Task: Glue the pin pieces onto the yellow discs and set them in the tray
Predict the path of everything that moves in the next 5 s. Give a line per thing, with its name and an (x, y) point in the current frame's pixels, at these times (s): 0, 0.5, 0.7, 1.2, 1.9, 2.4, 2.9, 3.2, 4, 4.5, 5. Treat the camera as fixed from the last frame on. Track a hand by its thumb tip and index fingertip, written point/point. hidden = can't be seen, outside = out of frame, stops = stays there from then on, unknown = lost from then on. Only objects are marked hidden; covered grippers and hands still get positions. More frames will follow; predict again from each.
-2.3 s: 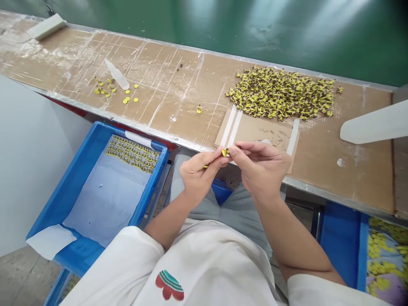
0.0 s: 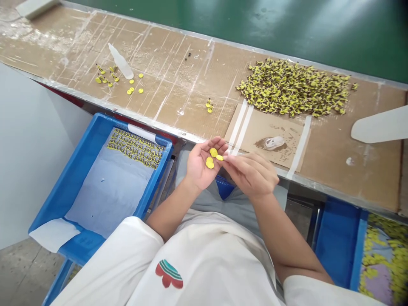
handful of yellow discs: (211, 159) (232, 182) (236, 178) (235, 179) (233, 181) (235, 171) (237, 137) (236, 134) (235, 136) stops
yellow disc: (219, 157) (243, 165) (247, 160) (243, 160) (241, 163) (245, 153) (249, 116) stops
yellow and brown pin piece: hidden hidden hidden hidden (289, 113) (295, 116) (308, 121) (303, 131) (291, 138) (286, 141) (285, 140)
left hand: (210, 142)/(220, 140) (248, 166)/(246, 160) (246, 159)/(245, 154) (244, 162)/(242, 154) (242, 164)/(239, 157) (244, 154)/(243, 147) (246, 118)/(247, 111) (243, 116)/(246, 108) (242, 117)/(244, 107) (241, 116)/(241, 106) (240, 116)/(239, 106)
right hand: (223, 165)/(224, 162) (242, 177)/(244, 173) (262, 172)/(265, 165) (293, 112)/(294, 112) (290, 114)/(296, 109) (299, 119)/(295, 116) (310, 122)/(314, 118) (308, 131)/(309, 127) (297, 140)/(295, 137) (290, 143)/(289, 140) (289, 144)/(290, 141)

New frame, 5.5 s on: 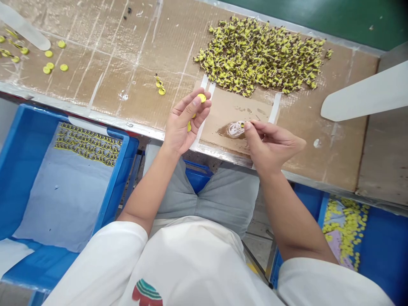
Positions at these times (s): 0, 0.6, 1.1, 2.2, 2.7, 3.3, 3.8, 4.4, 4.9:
handful of yellow discs: (189, 126) (189, 126) (189, 126) (190, 127) (207, 142) (195, 157) stops
yellow disc: (201, 98) (201, 98) (202, 98) (203, 98) (226, 123) (208, 126) stops
yellow and brown pin piece: (243, 125) (244, 123) (245, 124) (269, 121) (298, 128) (256, 128) (243, 126) (243, 124) (246, 127)
left hand: (192, 100)/(194, 85) (190, 101)/(192, 85) (190, 100)/(190, 85) (195, 100)/(193, 85) (224, 124)/(223, 114) (208, 128)/(208, 120) (205, 126)/(205, 118) (205, 126)/(204, 115) (208, 129)/(209, 121)
right hand: (248, 125)/(252, 122) (249, 124)/(253, 120) (246, 130)/(248, 120) (272, 116)/(273, 112) (299, 121)/(274, 120) (259, 132)/(266, 121) (245, 129)/(250, 121) (245, 128)/(248, 120) (253, 123)/(256, 119)

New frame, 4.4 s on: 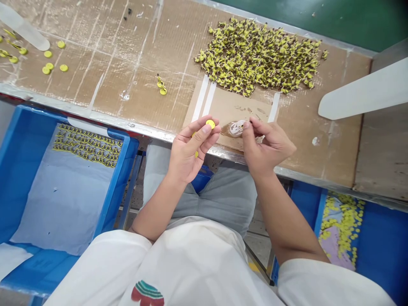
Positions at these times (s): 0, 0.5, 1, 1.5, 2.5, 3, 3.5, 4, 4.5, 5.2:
handful of yellow discs: (196, 153) (197, 154) (212, 148) (219, 151) (218, 152) stops
yellow disc: (210, 124) (212, 125) (231, 135) (240, 141) stops
yellow and brown pin piece: (245, 123) (248, 126) (291, 125) (257, 140) (250, 141) (247, 142) (248, 142) (250, 141) (246, 143) (244, 143)
left hand: (208, 125)/(207, 114) (212, 127)/(212, 120) (230, 137)/(230, 129) (240, 142)/(242, 133) stops
right hand: (247, 126)/(250, 118) (254, 121)/(257, 118) (292, 117)/(276, 119) (266, 139)/(279, 131) (259, 140)/(268, 133) (255, 140)/(264, 133) (256, 141)/(265, 135) (257, 138)/(267, 133) (251, 143)/(262, 136) (250, 143)/(260, 136)

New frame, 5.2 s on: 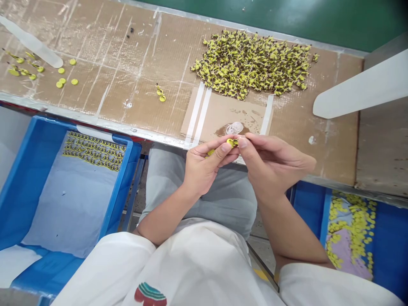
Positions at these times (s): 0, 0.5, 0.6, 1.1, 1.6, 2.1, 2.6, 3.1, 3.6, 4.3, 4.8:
handful of yellow discs: (210, 153) (206, 158) (205, 159) (198, 159) (185, 155) (177, 157) (165, 159) (154, 162) (142, 164) hidden hidden
yellow disc: (230, 143) (228, 142) (228, 142) (221, 141) (206, 139) (198, 138) (176, 140) (164, 142) (161, 142) (158, 146) (161, 115)
yellow and brown pin piece: (235, 143) (231, 143) (232, 143) (224, 142) (208, 141) (200, 140) (178, 140) (165, 142) (163, 143) (160, 146) (164, 114)
left hand: (232, 144)/(233, 136) (229, 146)/(229, 135) (230, 147)/(229, 134) (223, 146)/(221, 133) (206, 145)/(204, 134) (198, 145)/(198, 133) (176, 147)/(174, 135) (163, 150)/(158, 138) (160, 152)/(154, 140) (159, 156)/(151, 143) (138, 141)/(147, 134)
right hand: (240, 142)/(248, 136) (235, 145)/(244, 137) (234, 145)/(243, 138) (228, 142)/(236, 134) (212, 143)/(221, 134) (204, 140)/(210, 134) (179, 140)/(186, 135) (165, 142)/(173, 138) (164, 143)/(173, 139) (161, 146)/(170, 141) (162, 113)/(168, 108)

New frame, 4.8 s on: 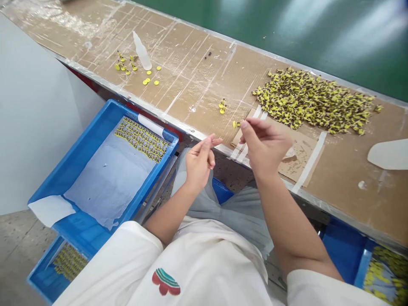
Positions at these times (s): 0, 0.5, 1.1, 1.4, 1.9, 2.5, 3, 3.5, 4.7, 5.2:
handful of yellow discs: hidden (200, 154) (213, 158) (232, 171) (255, 193) (248, 177) (240, 176) (241, 173) (244, 150) (245, 145)
yellow disc: (235, 124) (225, 115) stops
yellow and brown pin piece: (238, 124) (226, 112) stops
yellow disc: hidden (204, 150) (218, 154) (236, 165) (273, 181) (255, 160) (250, 159) (250, 157) (259, 129) (261, 133)
yellow and brown pin piece: hidden hidden hidden hidden hidden hidden (335, 133) (333, 133) (304, 148) (295, 151)
left hand: (210, 140)/(215, 136) (201, 145)/(207, 133) (212, 147)/(222, 138) (236, 159)/(245, 150) (269, 180)/(269, 172) (257, 162)/(251, 153) (253, 162)/(248, 154) (252, 158)/(246, 151) (255, 132)/(255, 121) (258, 133)/(257, 124)
right hand: (241, 123)/(243, 120) (228, 116)/(228, 112) (224, 156)/(221, 149) (239, 169)/(238, 163) (284, 183)/(282, 180) (348, 137)/(346, 137) (337, 136)/(339, 133) (329, 137)/(337, 131) (308, 151)/(312, 148) (302, 150)/(303, 150)

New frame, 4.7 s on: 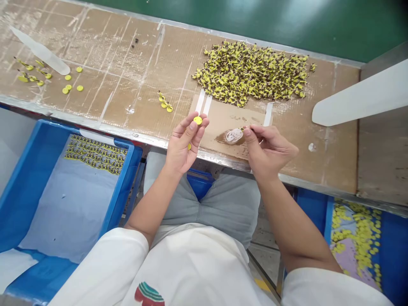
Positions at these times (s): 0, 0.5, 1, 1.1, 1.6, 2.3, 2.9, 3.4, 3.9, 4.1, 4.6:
handful of yellow discs: (189, 146) (190, 140) (190, 140) (190, 140) (190, 140) (189, 139) (188, 140) (203, 151) (209, 156) stops
yellow disc: (198, 120) (200, 123) (201, 124) (201, 123) (201, 123) (200, 124) (200, 125) (219, 138) (229, 147) stops
yellow and brown pin piece: (243, 129) (237, 134) (236, 134) (238, 133) (243, 132) (239, 129) (257, 128) (274, 132) (240, 145) stops
left hand: (193, 124)/(191, 111) (196, 124)/(195, 114) (199, 125)/(198, 117) (199, 125)/(198, 117) (198, 125)/(199, 117) (199, 126)/(199, 118) (200, 128)/(199, 119) (219, 141)/(219, 133) (227, 149)/(230, 139) stops
right hand: (246, 132)/(250, 128) (241, 133)/(244, 131) (238, 133)/(243, 131) (242, 133)/(247, 129) (242, 136)/(246, 127) (238, 131)/(241, 128) (261, 122)/(266, 120) (278, 125)/(272, 124) (248, 146)/(260, 138) (245, 146)/(256, 139) (245, 144)/(255, 139)

